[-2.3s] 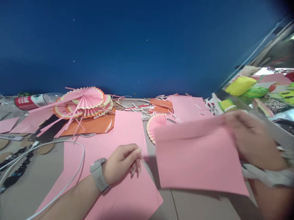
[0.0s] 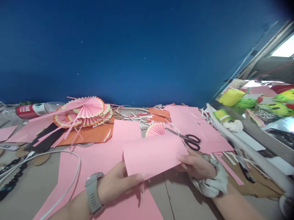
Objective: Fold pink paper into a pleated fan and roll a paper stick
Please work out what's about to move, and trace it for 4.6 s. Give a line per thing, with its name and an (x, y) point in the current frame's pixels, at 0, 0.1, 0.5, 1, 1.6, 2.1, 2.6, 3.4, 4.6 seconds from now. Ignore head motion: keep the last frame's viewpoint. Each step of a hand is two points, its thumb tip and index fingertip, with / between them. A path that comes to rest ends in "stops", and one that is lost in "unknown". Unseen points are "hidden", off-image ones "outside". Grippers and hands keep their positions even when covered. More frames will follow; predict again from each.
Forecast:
pink paper sheet: (154, 155) (154, 153) (158, 156) (162, 154) (155, 149) (146, 144) (150, 148) (158, 147) (148, 146)
left hand: (144, 173)/(146, 183) (146, 170)/(146, 185) (149, 174)/(148, 192) (146, 171)/(146, 188) (141, 165)/(134, 187) (137, 160)/(127, 181) (145, 171)/(143, 187) (146, 169)/(144, 178) (138, 161)/(128, 177)

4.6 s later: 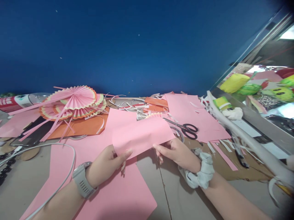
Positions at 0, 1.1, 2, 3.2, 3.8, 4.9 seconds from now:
pink paper sheet: (142, 136) (147, 136) (146, 131) (149, 193) (149, 192) (153, 181)
left hand: (132, 152)/(122, 169) (132, 161)/(132, 141) (131, 151)/(136, 149) (142, 168)/(141, 173) (140, 170)/(143, 174) (128, 151)/(130, 155)
right hand: (154, 145)/(160, 155) (175, 140)/(180, 147) (169, 147)/(162, 139) (153, 165)/(156, 173) (154, 168)/(152, 173) (182, 137)/(178, 137)

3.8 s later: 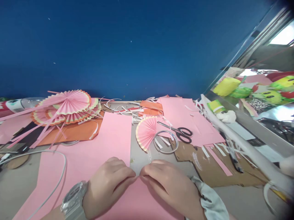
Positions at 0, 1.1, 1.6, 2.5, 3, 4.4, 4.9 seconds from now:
pink paper sheet: (139, 202) (144, 190) (142, 196) (153, 187) (145, 196) (140, 183) (143, 171)
left hand: (131, 178)/(134, 182) (120, 158)/(122, 162) (124, 163)/(132, 161) (118, 153)/(121, 151) (127, 168)/(130, 168) (117, 154)/(118, 156) (121, 158)/(111, 171)
right hand: (145, 175)/(143, 181) (174, 142)/(170, 142) (158, 159)/(156, 164) (170, 151)/(168, 153) (158, 155)/(150, 147) (161, 158)/(158, 162) (164, 149)/(163, 145)

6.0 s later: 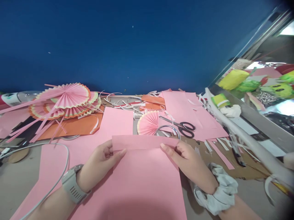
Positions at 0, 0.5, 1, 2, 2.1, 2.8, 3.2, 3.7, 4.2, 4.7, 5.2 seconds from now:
pink paper sheet: (145, 182) (147, 189) (131, 187) (136, 205) (137, 205) (138, 206) (138, 205) (138, 203) (139, 198) stops
left hand: (126, 150)/(126, 142) (118, 153)/(122, 154) (125, 150)/(123, 160) (141, 170)/(125, 181) (141, 169)/(124, 178) (137, 167)/(133, 179) (138, 167)/(137, 178) (138, 166)/(134, 177) (137, 165)/(122, 173) stops
right hand: (164, 147)/(162, 149) (169, 152)/(163, 152) (176, 165)/(167, 170) (143, 160)/(146, 165) (143, 160)/(147, 166) (143, 162)/(143, 164) (143, 162)/(143, 163) (148, 155)/(149, 160) (152, 150)/(158, 160) stops

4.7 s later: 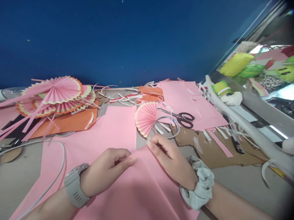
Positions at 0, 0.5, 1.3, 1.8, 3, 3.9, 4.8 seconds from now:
pink paper sheet: (136, 191) (136, 192) (134, 193) (134, 191) (130, 143) stops
pink paper strip: hidden hidden hidden (172, 172) (167, 133) (168, 130) (172, 128)
left hand: (134, 158)/(119, 167) (135, 158)/(119, 168) (134, 157)/(121, 168) (125, 149)/(129, 159) (105, 133)/(109, 134) (107, 132)/(112, 129) (107, 131)/(111, 128)
right hand: (150, 143)/(156, 153) (151, 144)/(157, 154) (152, 143)/(156, 152) (155, 141)/(158, 148) (166, 127)/(166, 135) (169, 125)/(167, 132) (173, 125)/(169, 132)

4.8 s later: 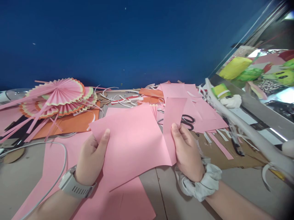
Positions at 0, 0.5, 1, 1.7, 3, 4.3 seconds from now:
pink paper sheet: (131, 145) (130, 146) (130, 146) (130, 145) (125, 135) (128, 135)
pink paper strip: (172, 130) (172, 130) (174, 130) (176, 129) (162, 124) (163, 119)
left hand: (109, 133)/(112, 130) (109, 132)/(112, 131) (109, 133)/(112, 130) (108, 132)/(111, 136) (104, 142)/(105, 148) (106, 148)/(112, 145)
right hand: (173, 127)/(170, 134) (174, 127)/(170, 133) (175, 128)/(176, 138) (177, 127)/(176, 136) (161, 135)/(163, 119) (165, 136)/(155, 140)

